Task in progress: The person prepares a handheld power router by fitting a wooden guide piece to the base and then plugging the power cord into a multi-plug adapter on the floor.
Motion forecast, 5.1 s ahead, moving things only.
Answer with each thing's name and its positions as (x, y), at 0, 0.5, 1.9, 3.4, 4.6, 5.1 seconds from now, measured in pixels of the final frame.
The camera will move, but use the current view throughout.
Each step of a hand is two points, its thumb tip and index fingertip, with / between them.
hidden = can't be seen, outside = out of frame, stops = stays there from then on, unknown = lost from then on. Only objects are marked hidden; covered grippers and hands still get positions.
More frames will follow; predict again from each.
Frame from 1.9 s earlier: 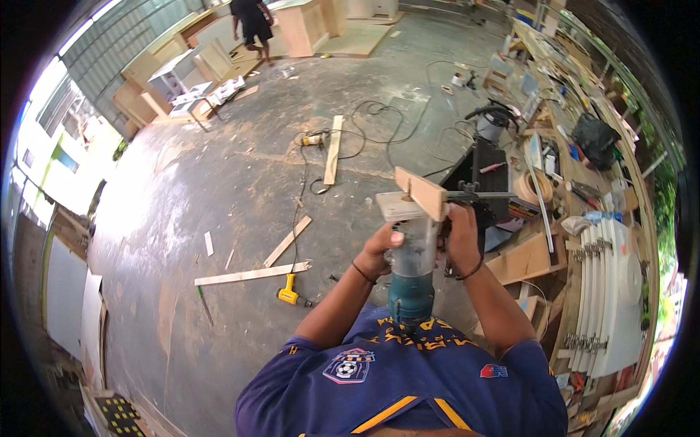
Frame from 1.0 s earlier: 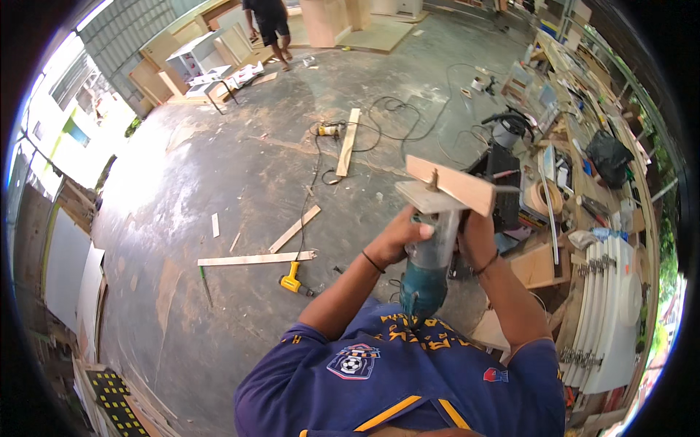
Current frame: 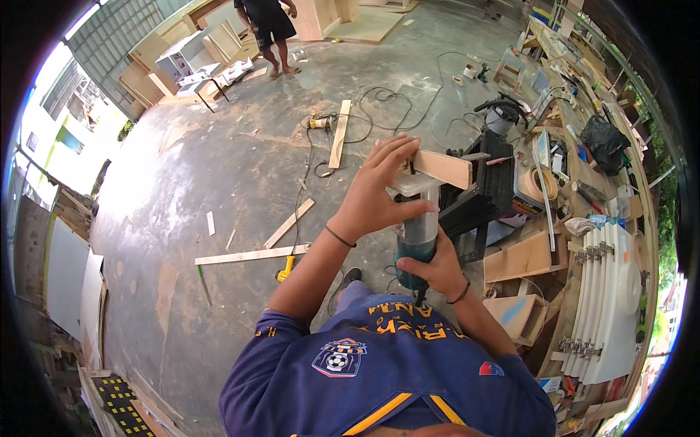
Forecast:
teal handheld trim router: (417, 232) (413, 232) (331, 281) (273, 278) (271, 272) (269, 270)
wooden guide piece: (432, 165) (426, 163) (388, 238) (317, 262) (343, 271) (329, 267)
left hand: (430, 209)/(420, 141) (423, 194)/(416, 146) (351, 282)/(356, 248) (274, 289)/(307, 262) (274, 290)/(291, 258) (271, 289)/(291, 257)
right hand: (400, 264)/(413, 226) (398, 262)/(411, 226) (401, 259)/(420, 269) (324, 296)/(352, 297) (344, 296)/(358, 284) (334, 297)/(351, 285)

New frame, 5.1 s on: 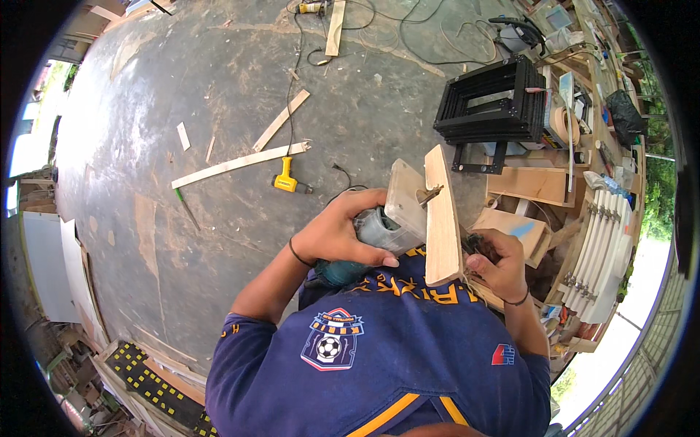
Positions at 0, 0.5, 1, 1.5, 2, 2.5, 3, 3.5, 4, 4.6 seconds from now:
wooden guide piece: (443, 215) (447, 206) (449, 204) (453, 195) (458, 190) (458, 190) (457, 187) (455, 187) (455, 190) (458, 197)
left hand: (392, 263)/(404, 208) (398, 255)/(406, 204) (399, 254)/(407, 205) (405, 247)/(409, 197) (406, 244)/(412, 198) (406, 244)/(411, 197) (404, 242)/(410, 195) (403, 244)/(409, 197) (404, 244)/(411, 198) (404, 251)/(409, 200)
right hand: (467, 260)/(469, 238) (472, 252)/(472, 242) (474, 250)/(475, 245) (475, 244)/(479, 249) (477, 240)/(477, 245) (477, 239)/(477, 246) (487, 225)/(472, 213) (484, 221)/(471, 215) (482, 217)/(472, 228) (474, 242)/(469, 219)

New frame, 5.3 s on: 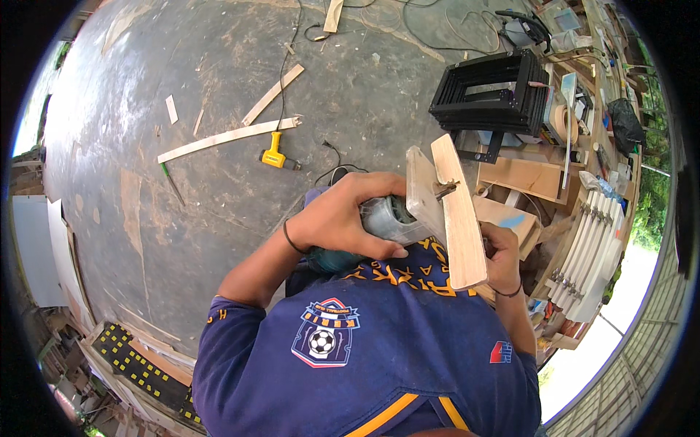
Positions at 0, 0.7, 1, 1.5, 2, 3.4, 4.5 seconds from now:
wooden guide piece: (460, 211) (460, 206) (449, 199) (449, 192) stops
left hand: (399, 253)/(416, 199) (395, 251)/(412, 191) (394, 246)/(407, 192) stops
right hand: (460, 255)/(463, 229) (463, 249)/(464, 232) (463, 247)/(467, 227) (467, 244)/(467, 224) (466, 242)/(466, 227) (479, 244)/(475, 213) (470, 235)/(487, 237)

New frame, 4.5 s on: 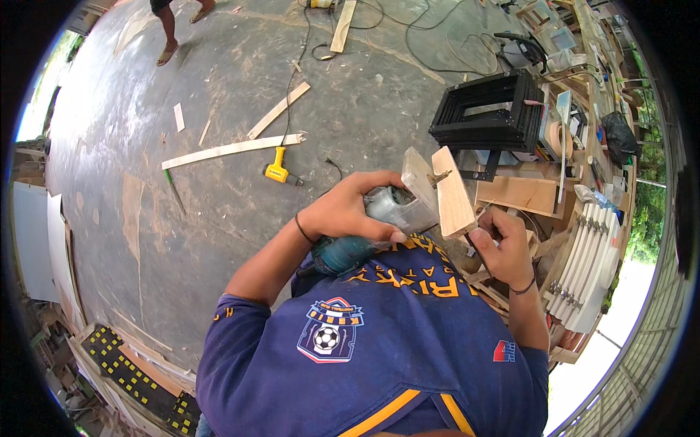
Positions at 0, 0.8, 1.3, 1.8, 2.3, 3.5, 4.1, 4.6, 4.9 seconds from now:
wooden guide piece: (453, 193) (458, 219) (449, 214) (438, 196) (439, 196) (441, 191) (441, 192) (440, 192) (445, 198)
left hand: (398, 239)/(407, 192) (400, 259)/(415, 207) (395, 254)/(411, 202) (391, 241)/(398, 194) (391, 241)/(399, 192) (395, 240)/(400, 191) (394, 239)/(399, 192) (394, 240)/(398, 194) (394, 243)/(399, 198)
right hand: (471, 231)/(486, 235) (470, 243)/(485, 241) (470, 240)/(482, 238) (467, 241)/(461, 237) (464, 243)/(465, 244) (466, 239)/(471, 247) (476, 232)/(466, 214) (478, 225)/(465, 214) (474, 220)/(460, 218)

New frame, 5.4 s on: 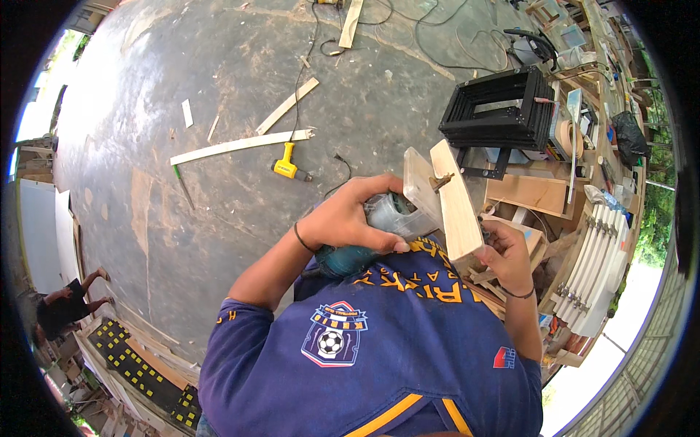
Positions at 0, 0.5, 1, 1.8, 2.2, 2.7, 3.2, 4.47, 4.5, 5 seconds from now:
teal handheld trim router: (381, 220) (389, 232) (385, 230) (378, 227) stops
wooden guide piece: (457, 201) (466, 225) (460, 222) (451, 214) (449, 209) (453, 206) (453, 206) (461, 203) (461, 203) (455, 200)
left hand: (403, 249)/(411, 200) (402, 268)/(421, 209) (403, 262)/(417, 205) (398, 258)/(408, 204) (395, 252)/(407, 201) (400, 249)/(410, 203) stops
right hand: (477, 250)/(475, 228) (478, 261)/(479, 234) (474, 260)/(477, 236) (472, 256)/(475, 236) (473, 255)/(473, 237) (475, 254)/(475, 240) (476, 255)/(474, 242) (475, 251)/(472, 237) stops

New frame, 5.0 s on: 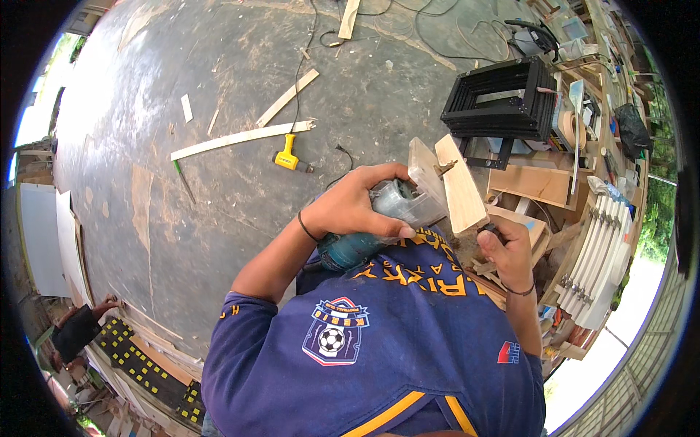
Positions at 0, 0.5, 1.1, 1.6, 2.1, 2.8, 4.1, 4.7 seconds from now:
right hand: (480, 236)/(474, 224) (479, 236)/(475, 225) (470, 237)/(468, 203) (473, 235)/(469, 207) (475, 234)/(471, 206) (476, 234)/(472, 204) (485, 236)/(487, 202) (485, 236)/(485, 207)

